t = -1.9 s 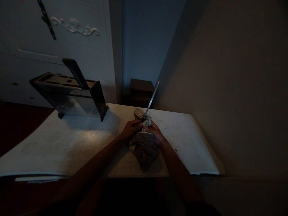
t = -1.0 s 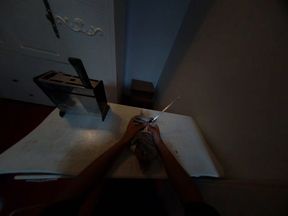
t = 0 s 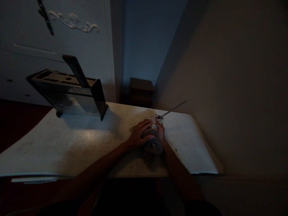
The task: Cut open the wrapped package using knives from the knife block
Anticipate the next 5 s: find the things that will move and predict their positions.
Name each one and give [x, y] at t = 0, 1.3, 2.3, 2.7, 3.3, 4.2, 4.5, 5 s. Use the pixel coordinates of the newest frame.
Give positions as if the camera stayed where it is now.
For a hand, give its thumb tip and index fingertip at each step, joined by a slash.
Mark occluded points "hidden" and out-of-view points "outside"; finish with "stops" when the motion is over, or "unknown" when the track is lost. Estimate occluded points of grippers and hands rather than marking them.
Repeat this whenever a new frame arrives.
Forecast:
plastic-wrapped package: [152, 139] [150, 141] hidden hidden [149, 141] [148, 141] stops
left hand: [153, 137]/[154, 123] [148, 127]/[149, 121] [145, 124]/[146, 118] [144, 124]/[143, 120] [143, 121]/[141, 122] [145, 124]/[143, 125] [144, 126]/[140, 124] [143, 125]/[140, 123]

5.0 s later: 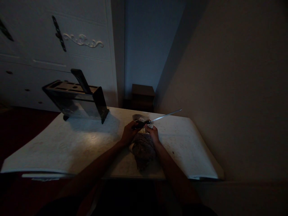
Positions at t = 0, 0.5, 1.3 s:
black-handled sharpening steel: [156, 119] [155, 120] [141, 119]
left hand: [141, 128]/[138, 126] [137, 122]/[135, 122] [121, 113]/[122, 113]
right hand: [145, 125]/[146, 126] [145, 125]/[144, 127] [153, 122]/[150, 121]

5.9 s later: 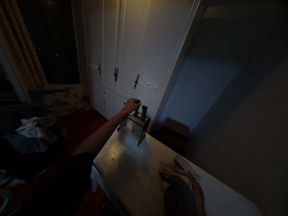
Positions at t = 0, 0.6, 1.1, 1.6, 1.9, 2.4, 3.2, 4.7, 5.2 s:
plastic-wrapped package: [178, 188] [178, 190] [179, 195] outside outside outside outside stops
left hand: [141, 104]/[141, 104] [140, 104]/[140, 101] [160, 172]/[163, 173] [164, 193]/[165, 190] [164, 194]/[166, 192] [164, 194]/[165, 191] [163, 195]/[166, 196] [122, 115]/[123, 118] [124, 117]/[125, 122]
right hand: [188, 171]/[186, 171] [188, 171]/[186, 171] [193, 175]/[188, 171] [226, 198]/[220, 193] outside outside [187, 200]/[187, 208] [143, 129]/[146, 123] unknown

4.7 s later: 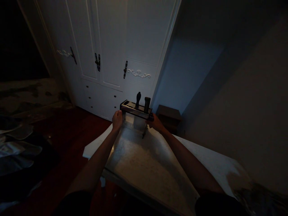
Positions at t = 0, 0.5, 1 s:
black-handled sharpening steel: [137, 106] [141, 107] [163, 112]
steel and black knife block: [135, 118] [138, 119] [159, 125]
left hand: [120, 111]/[123, 114] [123, 113]/[125, 117] [145, 120]/[147, 119]

